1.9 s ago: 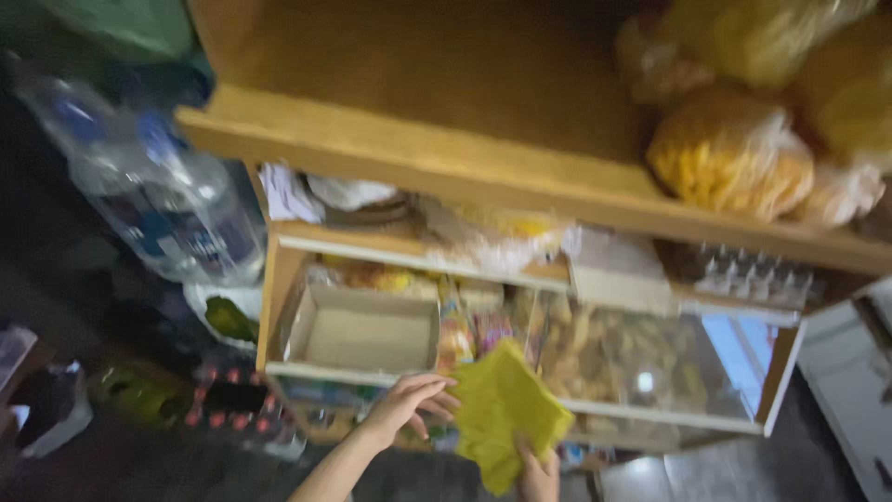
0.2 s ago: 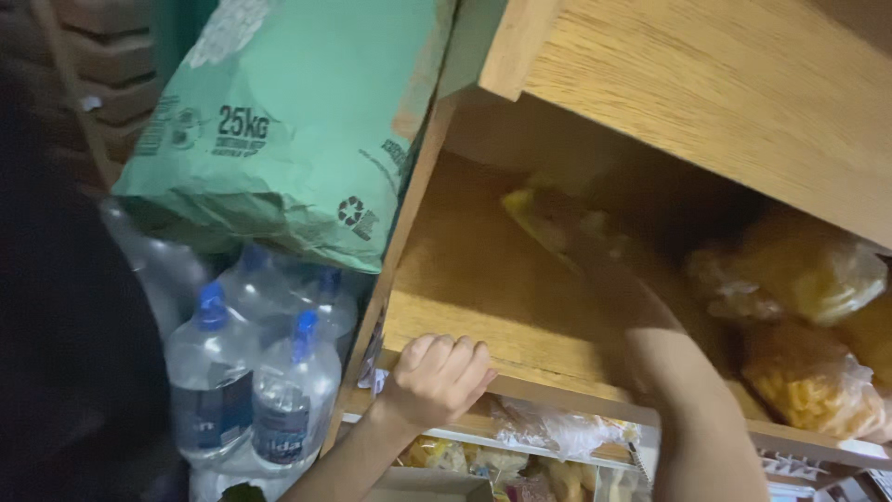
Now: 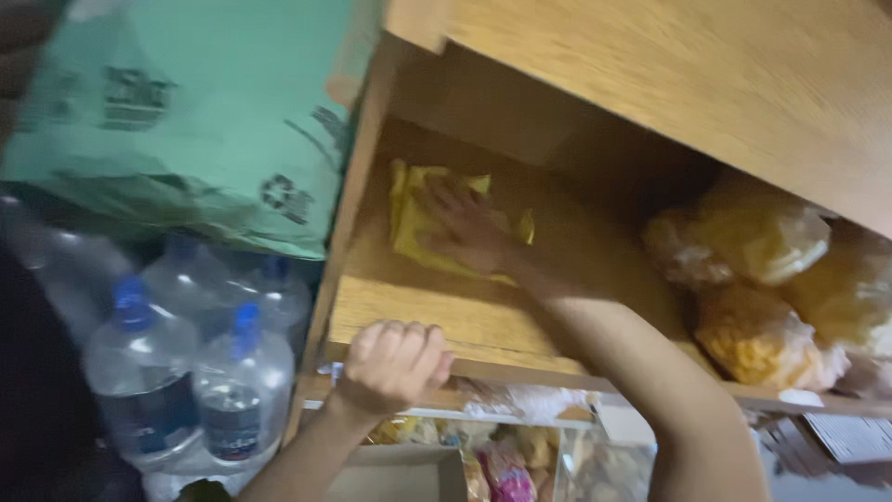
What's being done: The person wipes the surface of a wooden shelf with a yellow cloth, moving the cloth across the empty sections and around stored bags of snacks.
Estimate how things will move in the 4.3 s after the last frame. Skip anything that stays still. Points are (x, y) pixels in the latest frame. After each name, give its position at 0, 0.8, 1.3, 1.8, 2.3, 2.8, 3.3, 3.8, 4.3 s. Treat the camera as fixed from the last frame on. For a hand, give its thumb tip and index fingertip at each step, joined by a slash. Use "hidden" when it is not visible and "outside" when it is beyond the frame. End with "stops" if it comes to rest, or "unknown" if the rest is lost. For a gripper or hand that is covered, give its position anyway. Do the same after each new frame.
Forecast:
yellow cleaning cloth: (446, 223) (469, 170) (516, 275) (492, 180) (420, 172) (476, 202) (461, 214) (587, 218) (439, 257)
left hand: (454, 354)/(435, 334) (451, 342)/(435, 330) (436, 352)/(418, 327) (443, 356)/(430, 331) (450, 365)/(430, 332) (455, 357)/(439, 327) (448, 356)/(435, 333) (445, 358)/(431, 332) (436, 365)/(416, 340)
right hand: (440, 233)/(434, 189) (431, 169)/(440, 180) (498, 311)/(477, 256) (459, 180)/(463, 158) (395, 158)/(402, 176) (468, 225)/(451, 201) (422, 256)/(397, 212) (545, 217)/(551, 183) (419, 290)/(403, 234)

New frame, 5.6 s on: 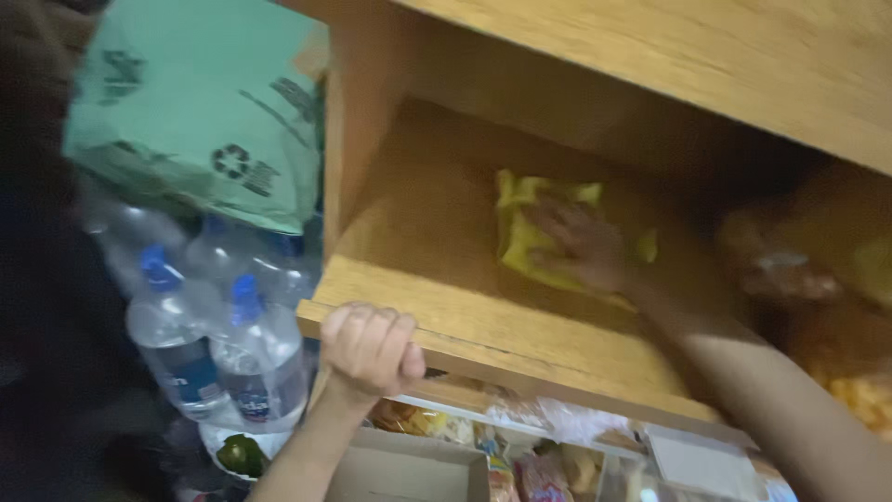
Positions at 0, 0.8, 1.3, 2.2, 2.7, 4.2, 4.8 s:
yellow cleaning cloth: (563, 234) (433, 183) (440, 156) (447, 145) (443, 262) (552, 169) (597, 296)
right hand: (526, 268)/(510, 213) (387, 195)/(391, 153) (382, 178)/(402, 129) (390, 161)/(406, 114) (399, 287)/(397, 224) (510, 174)/(524, 133) (564, 338)/(553, 260)

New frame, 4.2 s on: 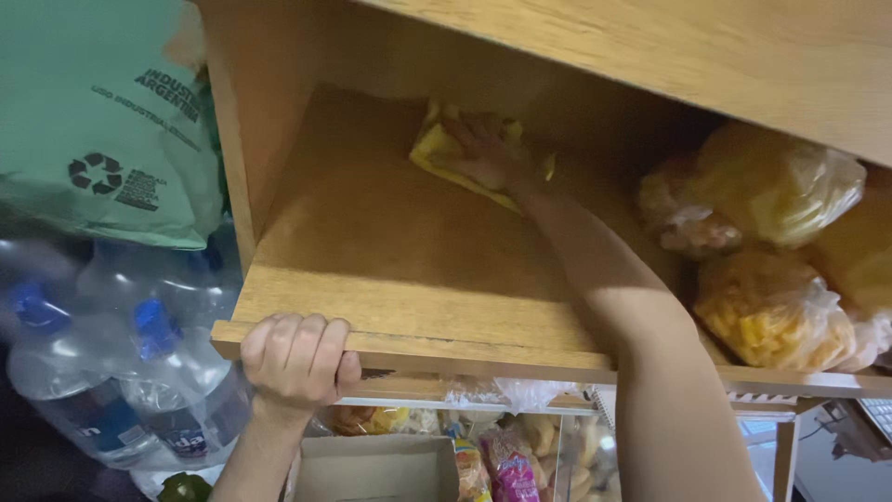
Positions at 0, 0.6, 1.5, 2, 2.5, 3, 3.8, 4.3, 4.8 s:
yellow cleaning cloth: (474, 151) (528, 274) (594, 284) (567, 168) (511, 275) (477, 156) (333, 257) (368, 118) (375, 258)
left hand: (350, 355)/(341, 320) (343, 359)/(338, 321) (345, 360)/(337, 318) (356, 359)/(342, 320) (347, 361)/(329, 334) (356, 356)/(349, 330) (344, 357)/(336, 321) (351, 347)/(342, 322) (349, 366)/(338, 332)
right hand: (432, 159)/(442, 115) (501, 320)/(482, 243) (555, 311)/(554, 244) (536, 159)/(546, 151) (486, 318)/(472, 245) (436, 160)/(450, 129) (312, 308)/(273, 261) (333, 116)/(335, 88) (359, 313)/(328, 255)

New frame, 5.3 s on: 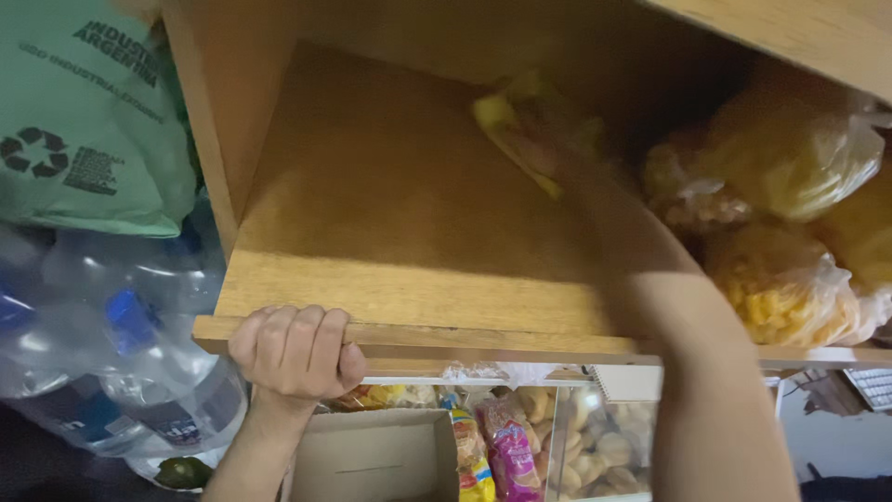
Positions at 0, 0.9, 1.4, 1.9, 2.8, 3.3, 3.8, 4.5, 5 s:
yellow cleaning cloth: (535, 130) (583, 146) (343, 135) (580, 181) (606, 228) (362, 234) (581, 258) (508, 263) (436, 242)
left hand: (362, 355)/(342, 326) (346, 353)/(342, 317) (340, 355)/(332, 314) (345, 354)/(339, 315) (355, 355)/(342, 319) (347, 353)/(334, 317) (348, 354)/(338, 320) (316, 353)/(314, 303) (331, 344)/(312, 306)
right hand: (493, 129)/(512, 104) (557, 136)/(574, 113) (302, 148)/(312, 103) (548, 173)/(566, 146) (562, 234)/(574, 194) (342, 297)/(320, 227) (545, 307)/(543, 254) (500, 332)/(474, 252) (430, 319)/(404, 245)

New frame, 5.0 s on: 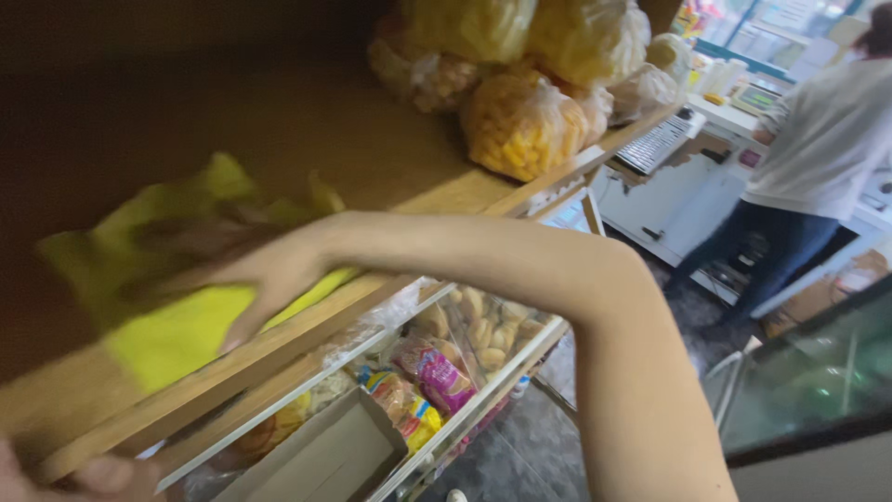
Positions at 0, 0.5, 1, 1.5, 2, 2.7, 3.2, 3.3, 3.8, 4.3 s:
yellow cleaning cloth: (188, 272) (91, 336) (297, 155) outside (99, 271) (13, 353) outside outside (291, 89) outside
left hand: (121, 458)/(57, 440) (110, 475)/outside (136, 469)/(89, 448) (132, 479)/(70, 455) outside/(22, 473) outside/(24, 485) (124, 500)/(52, 468) (134, 487)/(57, 457) (133, 484)/(44, 464) (138, 472)/(43, 461)
right hand: (235, 350)/(152, 297) (140, 416)/(26, 376) (275, 193)/(243, 136) outside (109, 337)/outside (26, 428)/outside outside outside (240, 93)/(240, 61) outside

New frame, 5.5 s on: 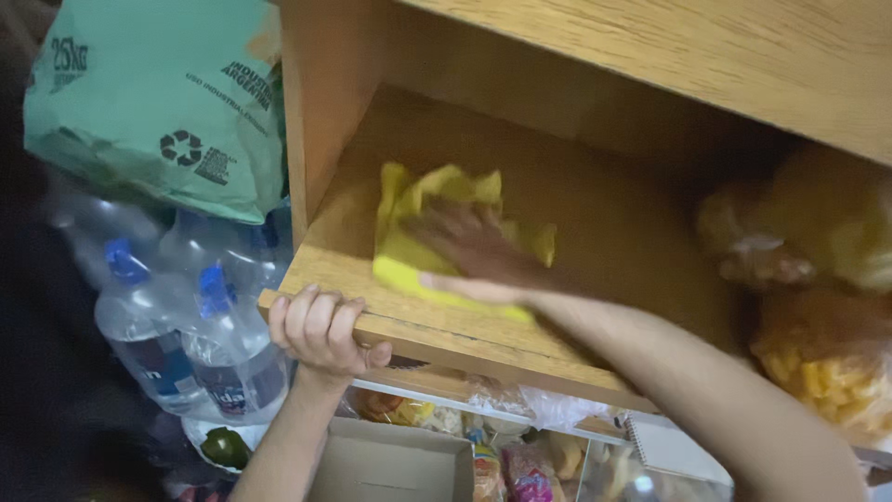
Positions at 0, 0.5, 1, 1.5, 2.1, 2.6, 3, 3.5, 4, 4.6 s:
yellow cleaning cloth: (449, 237) (513, 157) (397, 244) (496, 155) (439, 256) (552, 163) (430, 248) (612, 199) (494, 271) (542, 181)
right hand: (425, 274)/(410, 219) (481, 172)/(480, 138) (387, 263)/(356, 230) (463, 169)/(461, 128) (419, 304)/(393, 244) (521, 162)/(535, 153) (410, 302)/(387, 238) (570, 201)/(583, 169) (469, 325)/(447, 263) (496, 185)/(519, 158)

